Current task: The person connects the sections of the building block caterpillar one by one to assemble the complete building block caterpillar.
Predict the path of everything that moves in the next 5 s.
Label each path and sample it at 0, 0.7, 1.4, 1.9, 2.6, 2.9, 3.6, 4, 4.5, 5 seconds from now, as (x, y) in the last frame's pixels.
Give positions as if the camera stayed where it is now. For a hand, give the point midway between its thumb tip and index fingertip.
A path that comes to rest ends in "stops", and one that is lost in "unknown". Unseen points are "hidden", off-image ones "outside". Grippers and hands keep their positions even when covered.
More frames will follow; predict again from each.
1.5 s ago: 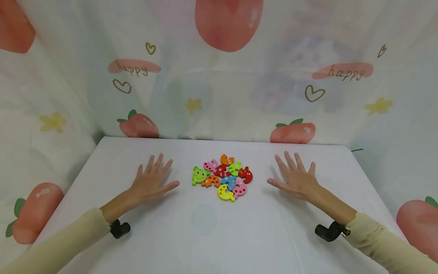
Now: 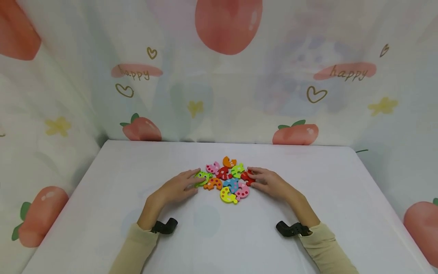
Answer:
green caterpillar head block: (203, 179) (173, 171) (169, 172) (169, 171) (169, 171) (168, 170) stops
red caterpillar body block: (248, 177) (248, 177) (249, 178) (249, 178) (249, 178) (249, 178) (220, 174) (199, 180) (180, 176) (174, 173)
left hand: (210, 185) (183, 175) (180, 171) (179, 170) (178, 169) (176, 168) stops
right hand: (256, 180) (257, 181) (256, 180) (255, 178) (256, 179) (256, 180) (224, 175) (203, 179) (185, 174) (180, 173)

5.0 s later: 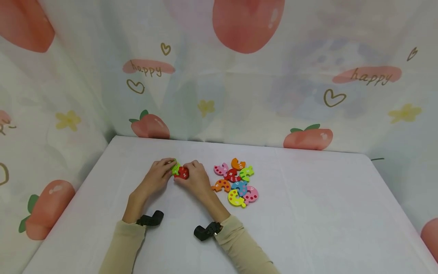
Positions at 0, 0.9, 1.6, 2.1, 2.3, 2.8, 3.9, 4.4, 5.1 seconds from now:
orange caterpillar block with red dots: (222, 185) (222, 185) (222, 185) (222, 185) (222, 185) (222, 185) (220, 187) (217, 192) (215, 194)
right hand: (187, 172) (186, 175) (189, 174) (190, 175) (197, 172) (240, 172) (227, 192) (222, 197) (222, 202)

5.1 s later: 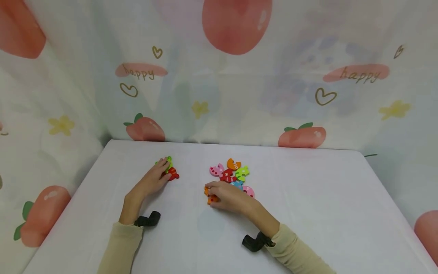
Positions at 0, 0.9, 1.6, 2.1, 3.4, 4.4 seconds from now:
orange caterpillar block with red dots: (211, 195) (211, 195) (210, 196) (209, 197) (198, 181) (177, 175)
right hand: (217, 202) (217, 202) (213, 200) (214, 201) (203, 185) (184, 176)

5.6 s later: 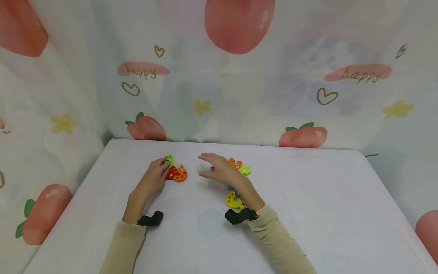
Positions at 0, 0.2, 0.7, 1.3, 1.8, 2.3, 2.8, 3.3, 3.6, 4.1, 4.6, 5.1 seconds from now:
right hand: (207, 165) (226, 168) (258, 170) (231, 166) (222, 167) (223, 168) (222, 172) (221, 171) (221, 171) (220, 174) (220, 169) (221, 173)

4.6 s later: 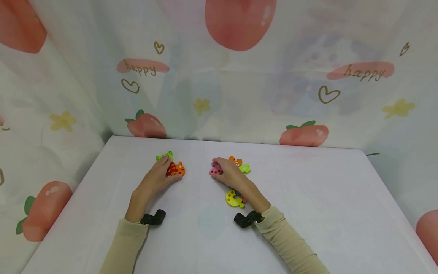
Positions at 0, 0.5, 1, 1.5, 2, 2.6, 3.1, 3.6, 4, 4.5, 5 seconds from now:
pink caterpillar block with dots: (216, 169) (215, 169) (215, 169) (215, 170) (215, 169) (207, 164) (186, 162) stops
right hand: (220, 167) (221, 171) (219, 170) (219, 171) (219, 172) (212, 164) (191, 162) (187, 162) (187, 164) (188, 164) (200, 156)

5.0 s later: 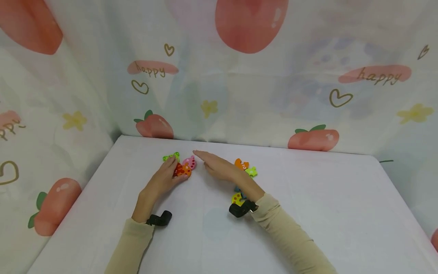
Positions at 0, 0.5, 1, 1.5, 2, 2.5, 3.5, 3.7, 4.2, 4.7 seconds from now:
right hand: (207, 158) (248, 157) (259, 167) (262, 172) (262, 174) (261, 178) (265, 177) (265, 178) (266, 181) (266, 183)

